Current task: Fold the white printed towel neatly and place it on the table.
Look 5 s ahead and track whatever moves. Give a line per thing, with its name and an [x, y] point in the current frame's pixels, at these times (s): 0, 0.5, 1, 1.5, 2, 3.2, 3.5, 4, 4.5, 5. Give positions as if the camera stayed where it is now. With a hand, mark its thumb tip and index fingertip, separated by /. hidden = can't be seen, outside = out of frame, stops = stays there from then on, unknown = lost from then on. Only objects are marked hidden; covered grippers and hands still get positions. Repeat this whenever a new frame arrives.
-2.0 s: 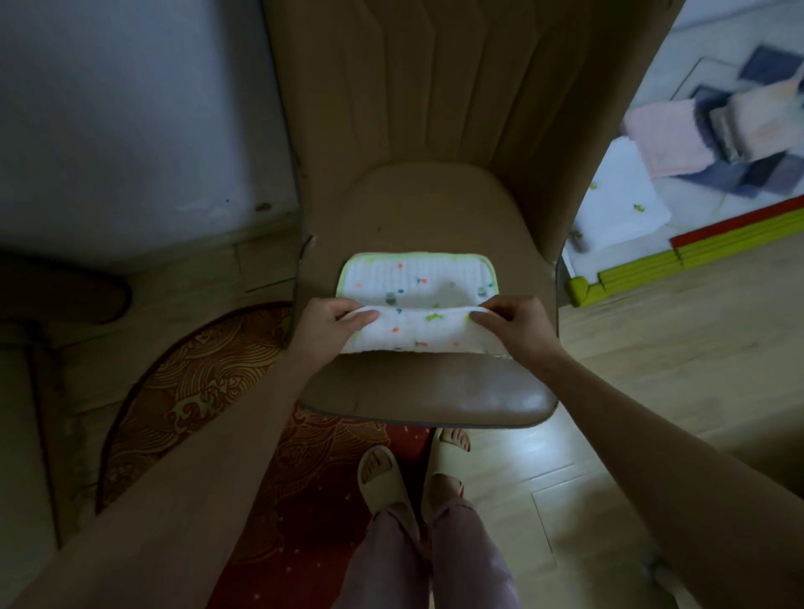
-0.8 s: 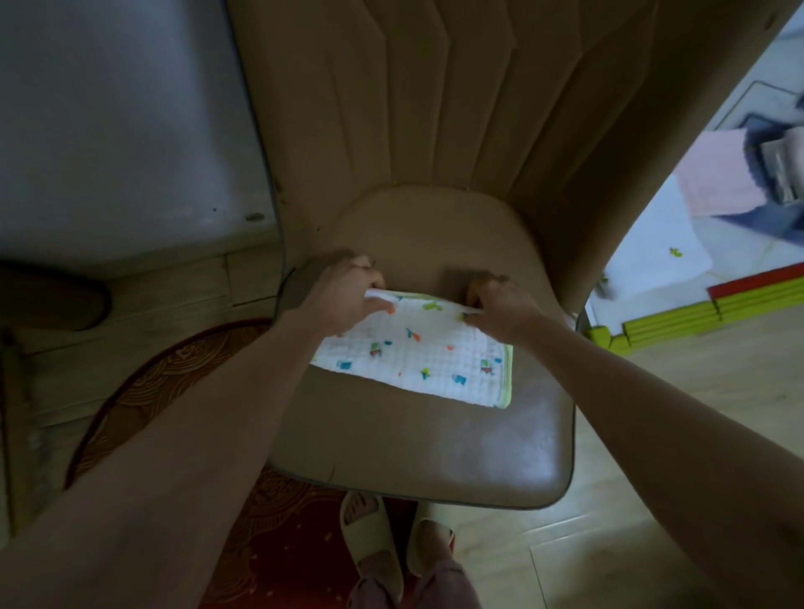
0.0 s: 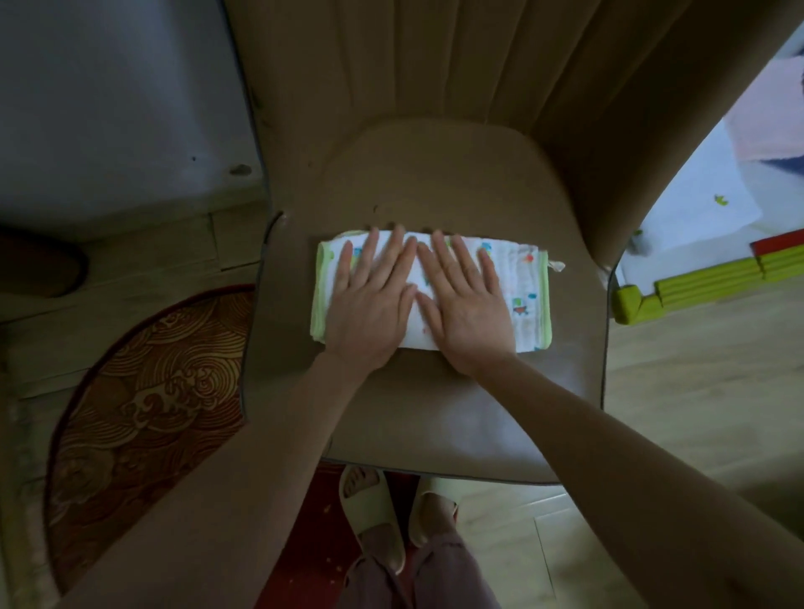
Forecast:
white printed towel with green trim: [430, 291] [432, 292] [433, 293] [426, 297] [486, 296] [649, 255] hidden hidden hidden hidden
left hand: [409, 285]/[407, 244] [329, 252]/[315, 257] [345, 241]/[351, 283] [329, 239]/[341, 250] [503, 260]/[490, 278] [565, 243]/[538, 212] unknown
right hand: [423, 290]/[429, 245] [446, 299]/[452, 252] [435, 293]/[448, 244] [451, 290]/[461, 242] [542, 265]/[525, 277] [646, 221]/[642, 186] unknown

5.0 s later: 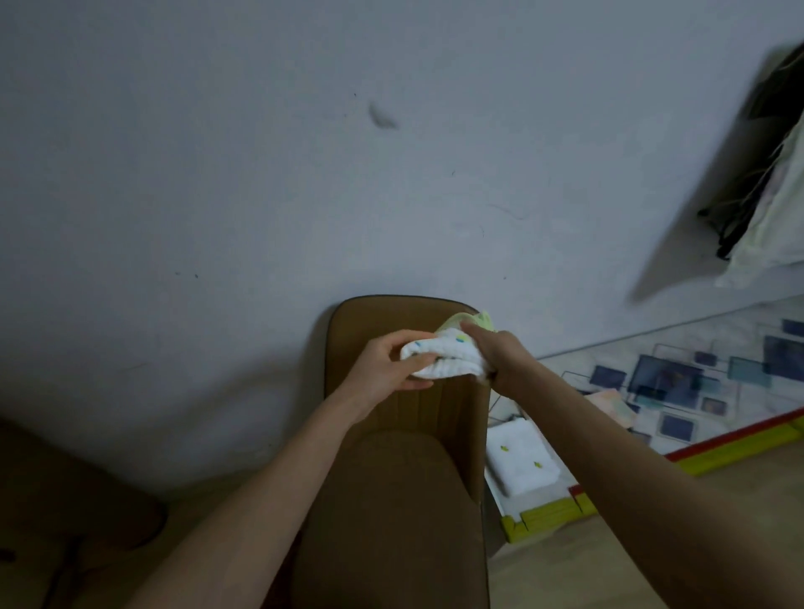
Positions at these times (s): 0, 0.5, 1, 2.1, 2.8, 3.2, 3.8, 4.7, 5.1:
white printed towel with green trim: [450, 350] [460, 317] [475, 356] [711, 469] [600, 396] [570, 416] [550, 418] [562, 417] [565, 424]
pink striped towel: [550, 415] [550, 415] [550, 415] [550, 415] [550, 415] [550, 415] [550, 415] [574, 441] [577, 448]
peach folded towels with tree print: [612, 407] [612, 407] [612, 407] [612, 407] [612, 407] [612, 407] [612, 407] [608, 414] [612, 425]
left hand: [435, 356]/[437, 337] [413, 341]/[438, 313] [447, 323]/[468, 342] [668, 423]/[673, 438] [585, 385]/[586, 399] [557, 404]/[556, 407] [536, 407]/[524, 411] [560, 400]/[545, 406] [563, 412]/[552, 417]
right hand: [460, 322]/[461, 342] [477, 305]/[477, 306] [491, 335]/[488, 330] [724, 442]/[718, 441] [610, 397]/[602, 399] [576, 405]/[574, 410] [555, 411]/[564, 411] [593, 414]/[577, 397] [598, 423]/[588, 409]

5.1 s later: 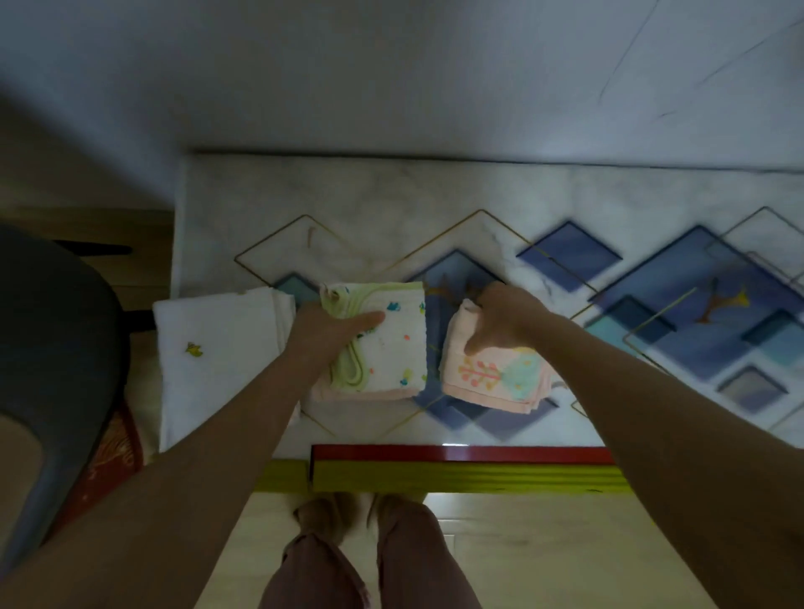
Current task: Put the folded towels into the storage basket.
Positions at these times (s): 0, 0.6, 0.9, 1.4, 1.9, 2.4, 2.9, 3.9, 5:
white printed towel with green trim: [374, 338] outside hidden hidden hidden hidden hidden hidden outside
pink striped towel: [364, 394] outside outside hidden hidden hidden hidden hidden outside
peach folded towels with tree print: [496, 360] outside hidden hidden hidden hidden hidden hidden hidden
right hand: [462, 352]/[475, 308] outside unknown

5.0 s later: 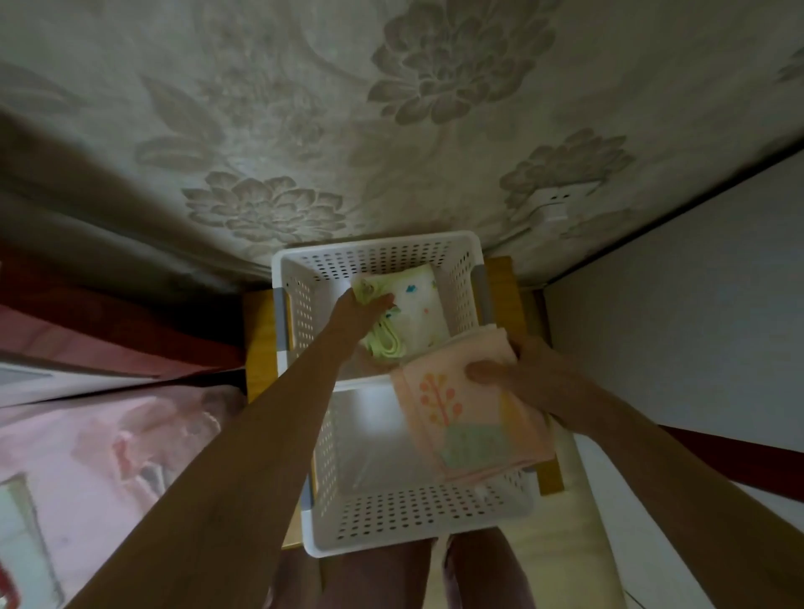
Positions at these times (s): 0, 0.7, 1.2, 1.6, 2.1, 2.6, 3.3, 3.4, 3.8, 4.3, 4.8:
white printed towel with green trim: [400, 314] [420, 313] [432, 318] [432, 316] [405, 344] stops
pink striped towel: [377, 365] [421, 360] [435, 356] [429, 358] hidden hidden hidden hidden hidden hidden hidden
peach folded towels with tree print: [471, 407] [527, 369] [555, 332] [560, 323] [477, 294] [412, 302] [412, 308] [412, 309] [414, 314] [413, 315] [422, 315]
left hand: [392, 299]/[382, 297] [426, 329]/[416, 277] [447, 333]/[446, 290] [450, 339]/[444, 279] [399, 197]/[440, 243] [377, 260]/[393, 285] [378, 284]/[378, 295] [379, 287]/[376, 295] [398, 331]/[391, 278] [403, 342]/[389, 282] [378, 329]/[355, 289]
right hand: [462, 363]/[465, 347] [537, 336]/[539, 321] [586, 319]/[587, 315] [594, 314]/[588, 307] [503, 253]/[488, 245] [420, 252]/[425, 244] [433, 298]/[456, 260] [430, 300]/[457, 257] [426, 342]/[423, 276] [432, 332]/[426, 275] [431, 298]/[435, 273]

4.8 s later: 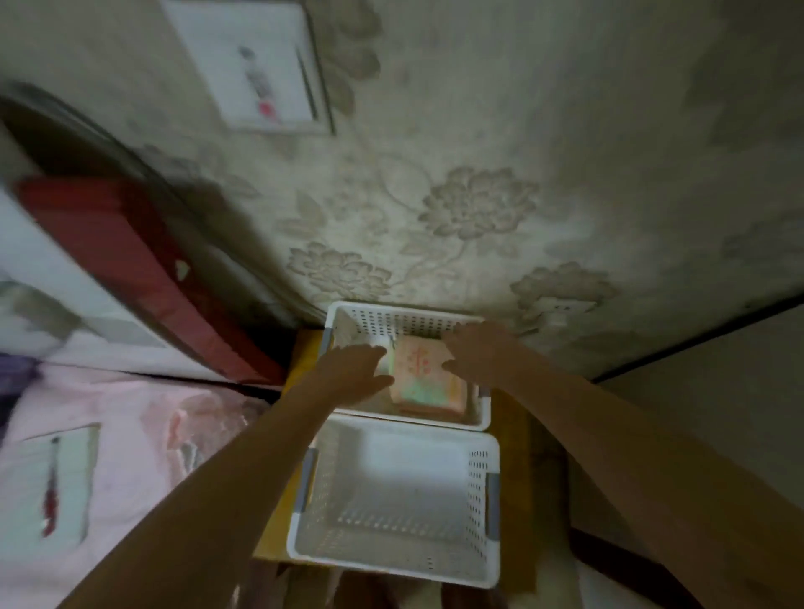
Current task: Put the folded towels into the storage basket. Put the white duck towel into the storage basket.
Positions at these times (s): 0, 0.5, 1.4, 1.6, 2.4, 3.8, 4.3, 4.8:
left hand: [392, 374]/[384, 342] outside unknown
right hand: [439, 361]/[448, 344] outside unknown

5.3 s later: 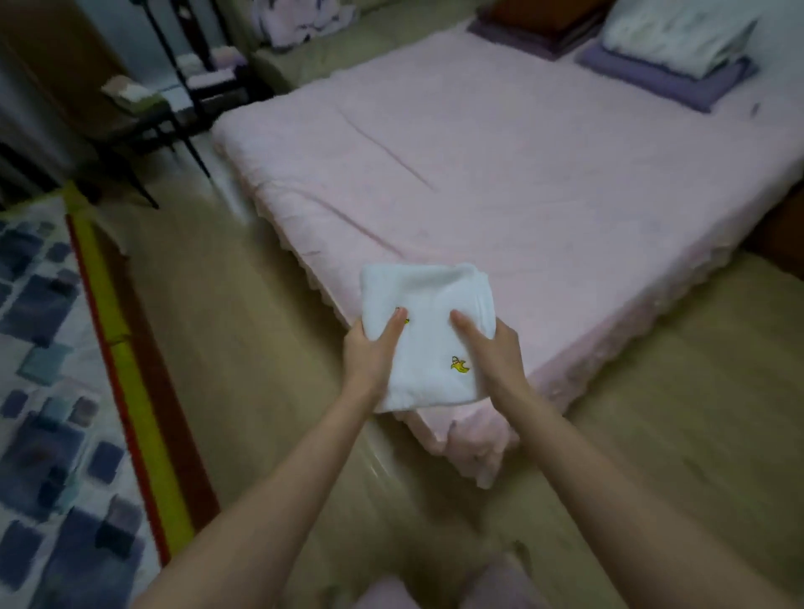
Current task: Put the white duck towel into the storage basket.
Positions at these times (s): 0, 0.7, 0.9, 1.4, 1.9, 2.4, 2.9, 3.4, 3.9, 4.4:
white duck towel: [427, 337] outside outside outside outside outside outside outside outside outside
left hand: [405, 313]/[399, 318] outside outside outside outside outside outside outside outside outside
right hand: [452, 313]/[456, 322] outside outside outside outside outside outside outside outside outside

